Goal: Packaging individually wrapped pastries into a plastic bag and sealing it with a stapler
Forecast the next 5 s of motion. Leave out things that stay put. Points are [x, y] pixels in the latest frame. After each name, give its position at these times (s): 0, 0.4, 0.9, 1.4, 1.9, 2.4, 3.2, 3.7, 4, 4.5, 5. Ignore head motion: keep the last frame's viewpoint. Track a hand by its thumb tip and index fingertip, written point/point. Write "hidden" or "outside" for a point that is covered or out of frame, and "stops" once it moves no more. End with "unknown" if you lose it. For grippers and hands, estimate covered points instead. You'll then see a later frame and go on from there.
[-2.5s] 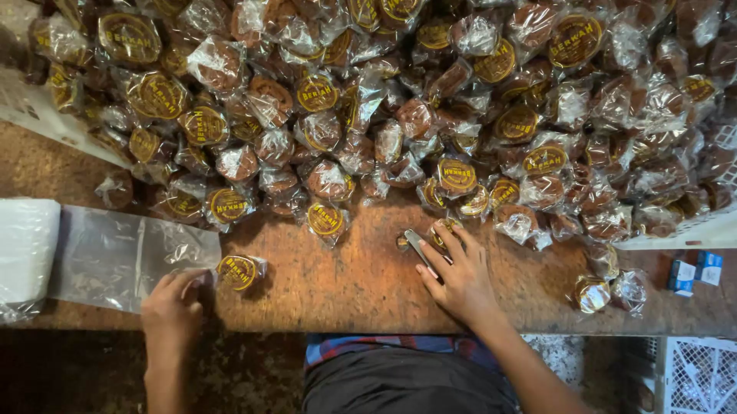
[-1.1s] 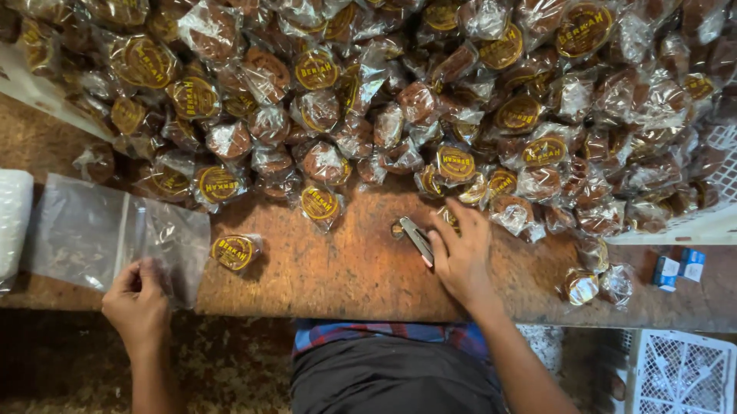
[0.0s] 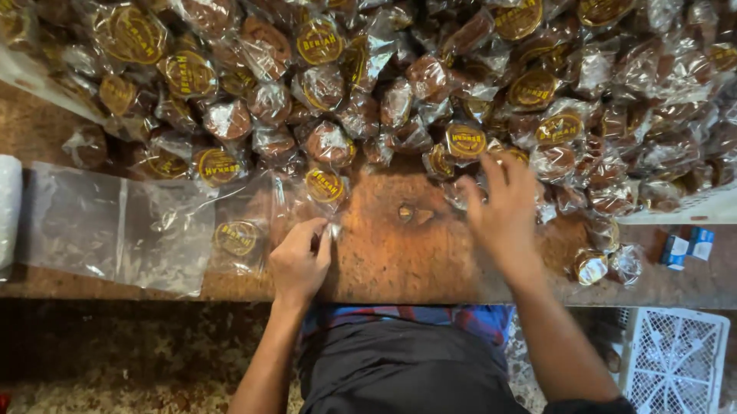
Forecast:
small metal stapler: [483, 204] [502, 197] stops
clear plastic bag: [271, 224] [273, 225] [274, 224] [274, 221] [272, 223] [272, 222] [281, 230] [285, 232] [305, 239] [333, 205] [357, 248]
wrapped round pastry with yellow label: [517, 17] [517, 17] [517, 17] [516, 38] [509, 45] [440, 192] [418, 252] [437, 232] [446, 250] [430, 248] [426, 244]
wrapped round pastry with yellow label: [465, 141] [457, 127] [463, 138] stops
left hand: [326, 230]/[326, 223] [329, 232]/[329, 224] [329, 231]/[329, 222] [328, 227]/[330, 219] [327, 227]/[328, 221] [331, 227]/[331, 221] [343, 242]/[355, 236] [338, 247]/[346, 203] [378, 238]/[382, 194] [406, 271]/[428, 209] [398, 223]/[385, 159]
right hand: [457, 181]/[481, 159] [449, 140]/[455, 117] [579, 18]/outside [495, 61]/[515, 49] [474, 67]/[501, 40] [440, 204]/[446, 207] [404, 269]/[415, 239] [410, 244]/[413, 223] [437, 269]/[449, 219] [418, 249]/[414, 242] [401, 252]/[401, 226]

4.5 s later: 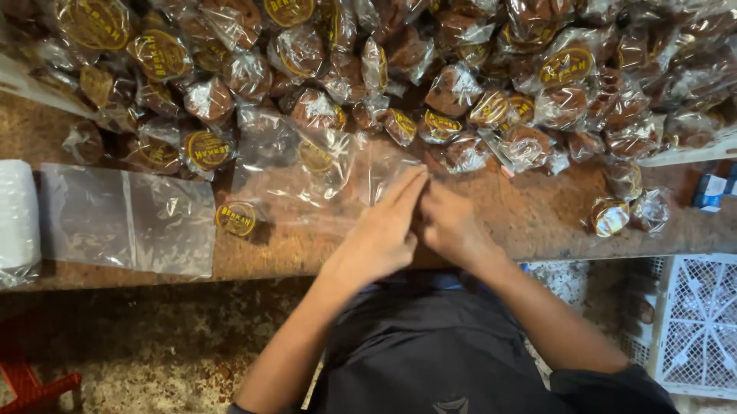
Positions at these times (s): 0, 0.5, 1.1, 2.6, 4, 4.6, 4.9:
clear plastic bag: [326, 178] [352, 220] [359, 222] [359, 222] [353, 233] [327, 202] [330, 197]
wrapped round pastry with yellow label: [238, 219] [238, 219] [259, 227] [404, 158] [393, 125] stops
wrapped round pastry with yellow label: [424, 213] [413, 209] [405, 219] [405, 219] [405, 219] [405, 219] [338, 205]
wrapped round pastry with yellow label: [489, 109] [489, 109] [481, 102] [512, 205] [402, 175] [394, 175] [373, 173]
left hand: [406, 239]/[424, 173] [390, 190]/[370, 123] [273, 222]/[243, 206] [431, 152]/[436, 143] [380, 170]/[378, 168] [386, 124]/[395, 112] [323, 197]/[308, 199]
right hand: [421, 215]/[415, 208] [401, 220]/[399, 193] [468, 128]/[492, 88] [479, 213]/[511, 181] [399, 185]/[399, 156] [383, 181]/[399, 164] [381, 178]/[396, 192]

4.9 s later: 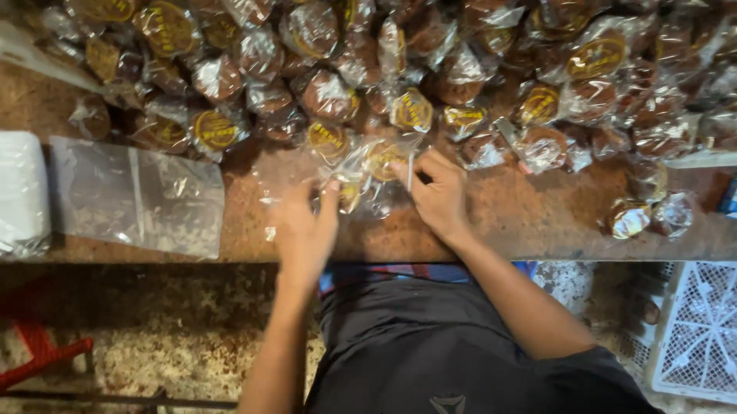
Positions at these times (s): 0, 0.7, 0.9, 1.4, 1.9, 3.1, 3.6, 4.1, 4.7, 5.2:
clear plastic bag: [340, 184] [377, 179] [378, 180] [377, 179] [375, 178] [360, 183] [355, 189] [362, 191] [347, 184] [348, 188]
wrapped round pastry with yellow label: [349, 193] [373, 205] [374, 203] [377, 201] [369, 197] [366, 205] [355, 199] stops
large wrapped pastry with yellow label: [595, 58] [595, 58] [595, 58] [595, 58] [595, 58] [595, 58] [595, 58] [595, 58] [595, 58] [581, 27]
left hand: [333, 183]/[317, 184] [359, 192]/[353, 177] [367, 184]/[354, 172] [362, 179]/[357, 182] [345, 176]/[353, 170] [407, 155]/[394, 136] [423, 153]/[428, 153] [401, 203]/[396, 140] [375, 192]/[389, 146] [375, 193]/[387, 147]
right hand: [394, 166]/[408, 181] [389, 208]/[398, 190] [382, 225]/[388, 182] [378, 223]/[388, 183] [375, 225]/[388, 180] [409, 196]/[410, 167] [392, 187]/[382, 177] [619, 20]/outside [623, 46]/[668, 30] [470, 135]/[480, 108]

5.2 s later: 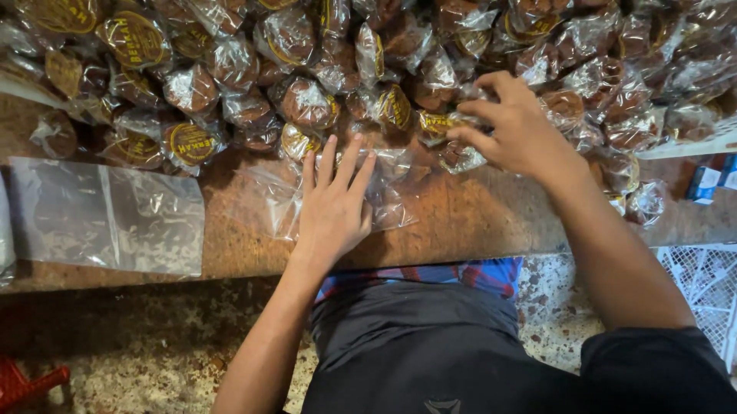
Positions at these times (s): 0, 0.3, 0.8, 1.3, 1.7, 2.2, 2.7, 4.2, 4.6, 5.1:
wrapped round pastry with yellow label: hidden hidden hidden hidden [456, 215] [443, 208] [460, 199] [410, 196] [428, 187] [377, 202]
large wrapped pastry with yellow label: [549, 29] [542, 12] hidden hidden hidden hidden hidden hidden hidden hidden
left hand: [361, 201]/[371, 154] [361, 202]/[372, 155] [386, 207]/[384, 156] [377, 204]/[383, 163] [398, 203]/[398, 194] [398, 203]/[400, 193] [405, 198]/[408, 183] [377, 219]/[384, 182] [390, 223]/[390, 161] [389, 239]/[401, 178]
right hand: [452, 138]/[459, 110] [554, 17]/[577, 13] outside outside [460, 236]/[463, 222] [433, 214]/[448, 186] [446, 222]/[435, 201] [413, 213]/[403, 182] [427, 192]/[439, 161] [397, 211]/[394, 198]

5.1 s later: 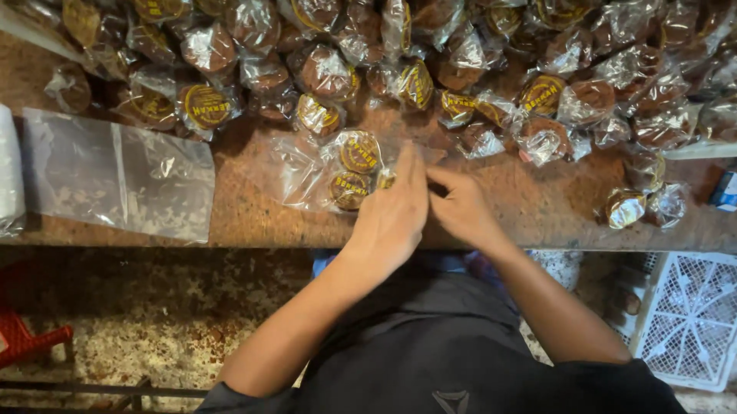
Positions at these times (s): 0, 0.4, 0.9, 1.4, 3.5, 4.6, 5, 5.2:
clear plastic bag: [340, 170] [383, 187] [424, 198] [430, 192] [428, 177] [425, 184] [405, 180] [404, 179]
wrapped round pastry with yellow label: [358, 152] [365, 156] [375, 154] hidden [344, 149] stops
wrapped round pastry with yellow label: [391, 181] [389, 187] [398, 183] [407, 180] hidden [382, 180] stops
wrapped round pastry with yellow label: hidden hidden hidden hidden hidden [550, 159] [566, 197] [565, 195]
left hand: [401, 217]/[419, 155] [480, 241]/[487, 225] [446, 207]/[452, 182] [420, 186]/[404, 133] [408, 125]/[402, 129] [479, 166]/[471, 123] [491, 207]/[490, 190] [502, 221]/[494, 190]
right hand: [411, 190]/[409, 177] [393, 196]/[386, 163] [412, 199]/[415, 169] [422, 193]/[417, 175] outside [506, 175]/[542, 137] [541, 206]/[556, 179] [548, 204]/[568, 180]

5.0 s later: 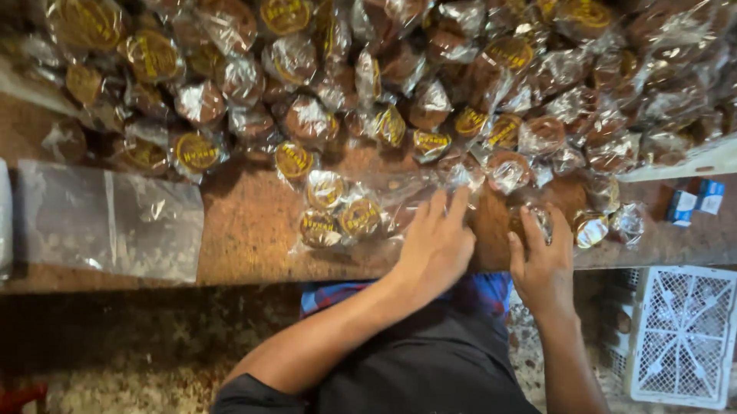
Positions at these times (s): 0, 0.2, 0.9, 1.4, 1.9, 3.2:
wrapped round pastry with yellow label: [534, 222] [532, 220] [524, 219] [449, 230] [391, 227] [389, 216]
left hand: [467, 234]/[464, 219] [478, 247]/[468, 218] [425, 231]/[450, 214] [419, 251]/[441, 186] [453, 269]/[471, 225] [418, 229]/[389, 179]
right hand: [513, 231]/[523, 206] [518, 229]/[533, 207] [522, 228]/[553, 205] [444, 252]/[436, 238] [400, 242]/[393, 208] [419, 236]/[392, 213]

